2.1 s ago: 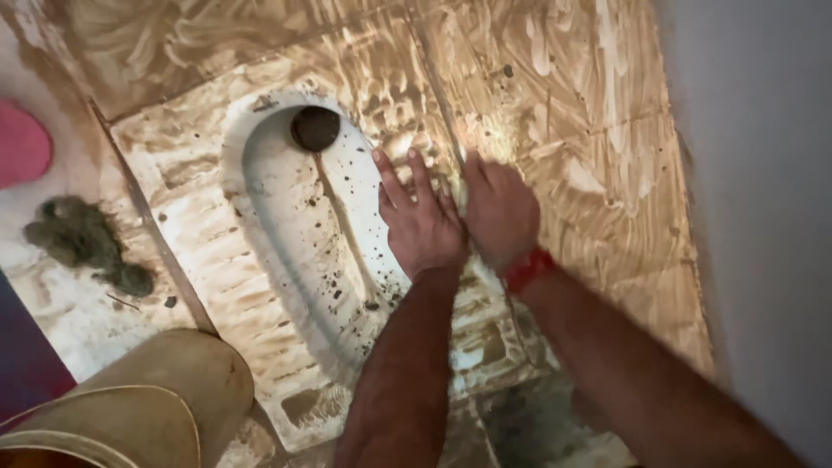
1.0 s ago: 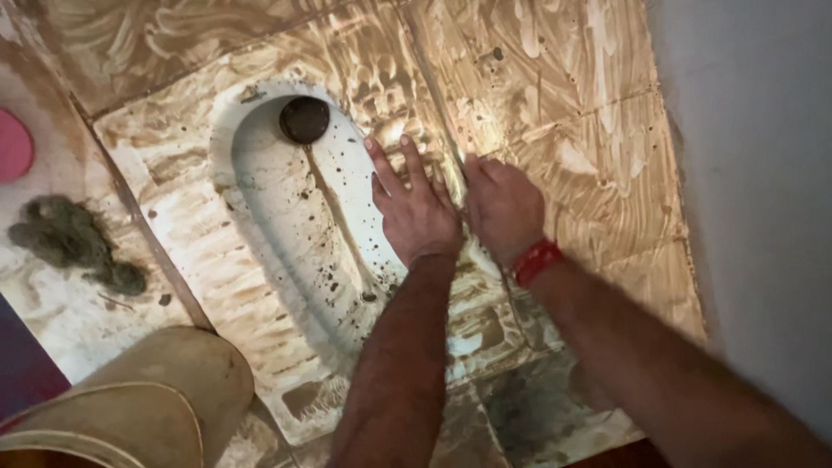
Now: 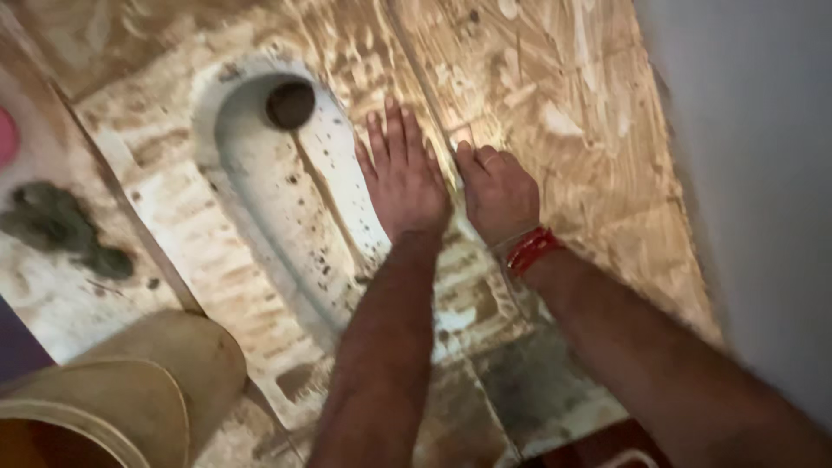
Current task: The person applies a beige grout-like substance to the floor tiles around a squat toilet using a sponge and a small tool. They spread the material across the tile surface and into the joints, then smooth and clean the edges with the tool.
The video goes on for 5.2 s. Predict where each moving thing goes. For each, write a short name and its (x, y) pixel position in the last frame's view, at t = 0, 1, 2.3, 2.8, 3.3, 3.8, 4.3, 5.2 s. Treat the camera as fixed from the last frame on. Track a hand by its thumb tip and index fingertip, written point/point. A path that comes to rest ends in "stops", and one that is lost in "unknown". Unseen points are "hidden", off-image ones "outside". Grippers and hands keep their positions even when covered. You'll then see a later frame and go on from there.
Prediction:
small thin white tool: (454, 146) (459, 166) (452, 148) (461, 166) (461, 171) (469, 182) (470, 195) (500, 248)
left hand: (428, 150)/(407, 106) (432, 167)/(411, 125) (450, 196)/(423, 156) (451, 199)/(429, 159) (449, 203)/(428, 162) (458, 218)/(438, 176) (456, 216)/(437, 174) (471, 236)/(447, 192)
right hand: (467, 166)/(458, 145) (465, 188)/(457, 171) (463, 178)/(455, 168) (471, 189)/(460, 174) (472, 193)/(461, 177) (479, 205)/(469, 197) (481, 215)/(472, 197) (507, 266)/(502, 251)

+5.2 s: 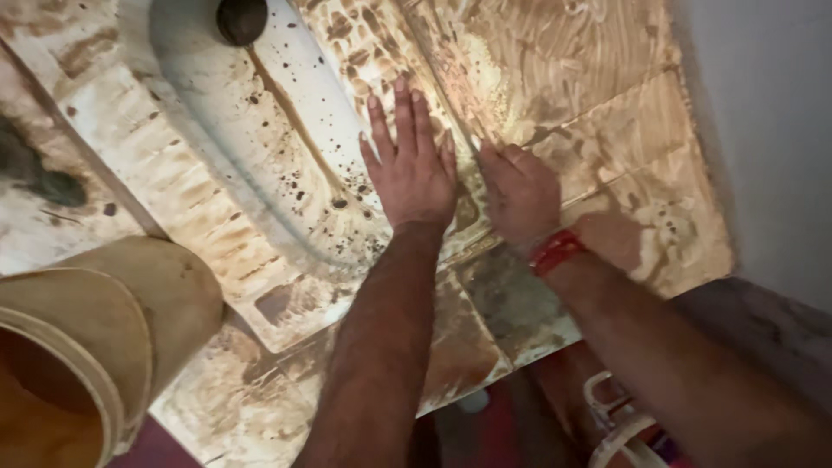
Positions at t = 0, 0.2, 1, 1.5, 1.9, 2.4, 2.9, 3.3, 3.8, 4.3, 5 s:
small thin white tool: (474, 142) (450, 93) (483, 159) (480, 156) (488, 160) (485, 158) (490, 174) (486, 170) (506, 228) (488, 230) (495, 249)
left hand: (446, 139)/(415, 89) (446, 139)/(415, 86) (476, 210)/(442, 135) (499, 275)/(452, 160) (494, 282)/(450, 160) (494, 286)/(448, 159) (494, 290)/(450, 161) (496, 282)/(451, 195) (474, 322)/(439, 241) (467, 316)/(435, 240) (431, 392)/(372, 294)
right hand: (484, 163)/(476, 145) (461, 116)/(450, 103) (489, 181)/(478, 166) (494, 175)/(482, 158) (495, 173)/(490, 190) (495, 178)/(485, 164) (501, 195)/(487, 169) (504, 202)/(494, 186) (506, 245)/(505, 233) (503, 250)/(491, 232) (490, 264)/(482, 251)

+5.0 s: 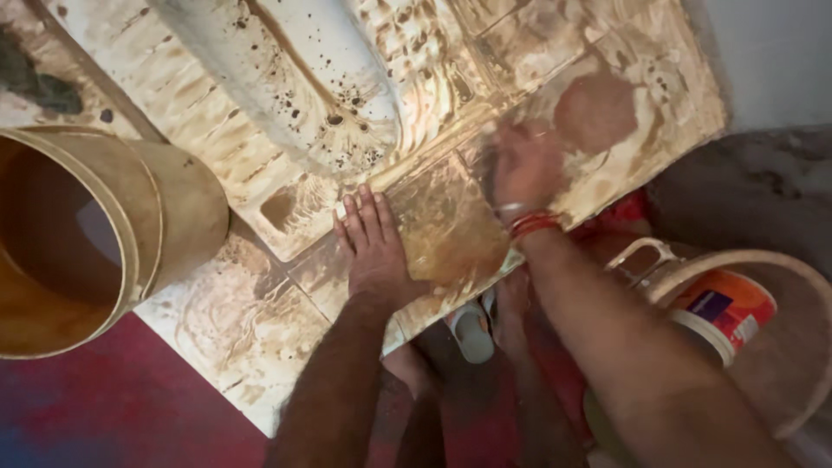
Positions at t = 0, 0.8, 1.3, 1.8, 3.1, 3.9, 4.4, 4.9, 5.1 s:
small thin white tool: (491, 127) (441, 149) (456, 140) (427, 165) (407, 177) (418, 168) (395, 190) (383, 191) (448, 150)
right hand: (489, 144)/(479, 133) (441, 161)/(439, 147) (444, 147)/(446, 138) (430, 177)/(426, 167) (417, 180)/(416, 173) (423, 187)/(418, 178) (414, 190)/(411, 180) (409, 198)/(400, 187) (443, 167)/(444, 156)

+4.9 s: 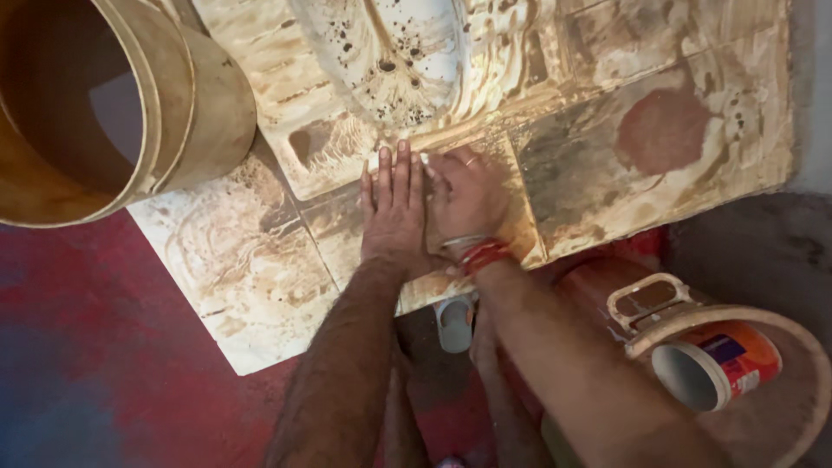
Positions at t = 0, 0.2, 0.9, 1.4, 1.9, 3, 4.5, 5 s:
small thin white tool: (424, 159) (503, 134) (439, 157) (465, 145) (524, 115) (578, 104) (408, 174) (369, 188)
left hand: (458, 274)/(414, 157) (458, 276)/(414, 158) (458, 277)/(415, 159) (456, 274)/(412, 158) (459, 277)/(414, 160) (455, 276)/(411, 159) (389, 306)/(305, 222) (391, 308)/(305, 222)
right hand: (449, 173)/(442, 159) (493, 151)/(496, 139) (461, 172)/(459, 156) (491, 165)/(484, 153) (548, 127)/(551, 124) (583, 112)/(587, 106) (417, 175)/(416, 170) (381, 189)/(375, 187)

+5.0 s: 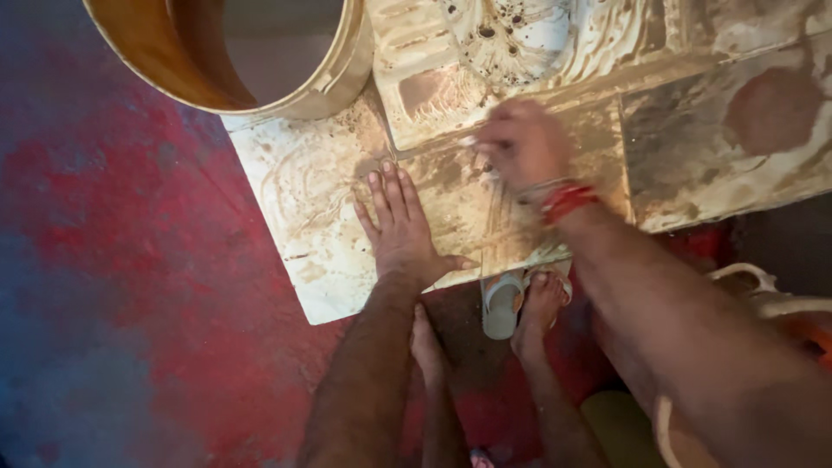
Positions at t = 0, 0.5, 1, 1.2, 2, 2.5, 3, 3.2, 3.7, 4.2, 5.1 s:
beige plastic bucket: (234, 47) (234, 47) (234, 47) (234, 47) (234, 47) (234, 47) (234, 47) (234, 47) outside outside outside
small thin white tool: (468, 140) (444, 150) (418, 152) (397, 149) (397, 147) (389, 122) (409, 157) (423, 177) (425, 174) (417, 170) (376, 41)
left hand: (471, 266)/(397, 169) (472, 266)/(398, 169) (472, 268)/(401, 170) (471, 266)/(399, 169) (468, 250)/(406, 171) (471, 256)/(405, 173) (437, 204)/(386, 161) (322, 151)/(312, 138) (281, 32)/(297, 25) outside (391, 264)/(315, 184)
right hand: (480, 142)/(475, 139) (456, 150)/(450, 148) (427, 155)/(427, 148) (420, 156)/(415, 152) (412, 147)/(403, 148) (404, 130)/(407, 137) (418, 173)/(421, 163) (427, 179)/(432, 170) (430, 185)/(435, 178) (425, 189)/(423, 177) (386, 79)/(371, 60)

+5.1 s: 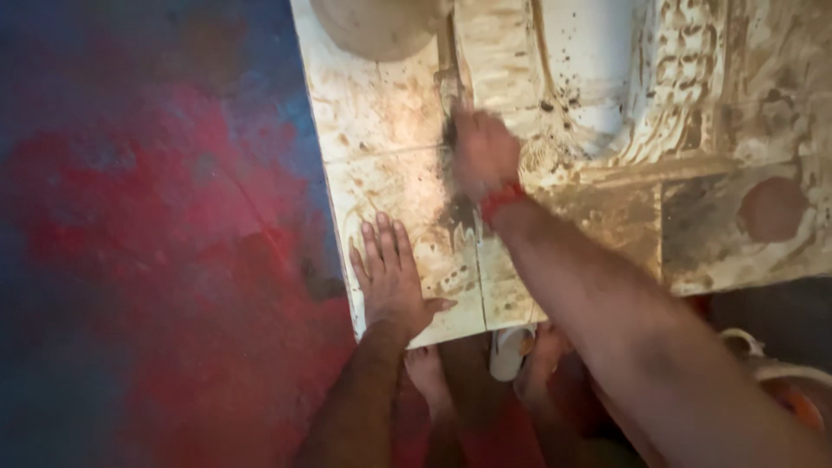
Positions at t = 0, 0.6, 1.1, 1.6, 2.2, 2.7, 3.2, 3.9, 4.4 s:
small thin white tool: (465, 101) (465, 160) (444, 181) (454, 144) (465, 138) (467, 196) (474, 247) (479, 299) (478, 297)
left hand: (452, 301)/(391, 220) (452, 306)/(392, 224) (453, 304)/(394, 220) (453, 305)/(391, 222) (453, 301)/(390, 219) (452, 300)/(390, 216) (461, 332)/(431, 266) (458, 321)/(434, 260) (447, 307)/(436, 264)
right hand: (467, 134)/(457, 116) (472, 185)/(461, 171) (455, 187)/(447, 177) (451, 170)/(442, 159) (467, 152)/(463, 144) (477, 246)/(471, 233) (483, 282)/(476, 270) (488, 322)/(485, 309) (485, 325)/(482, 311)

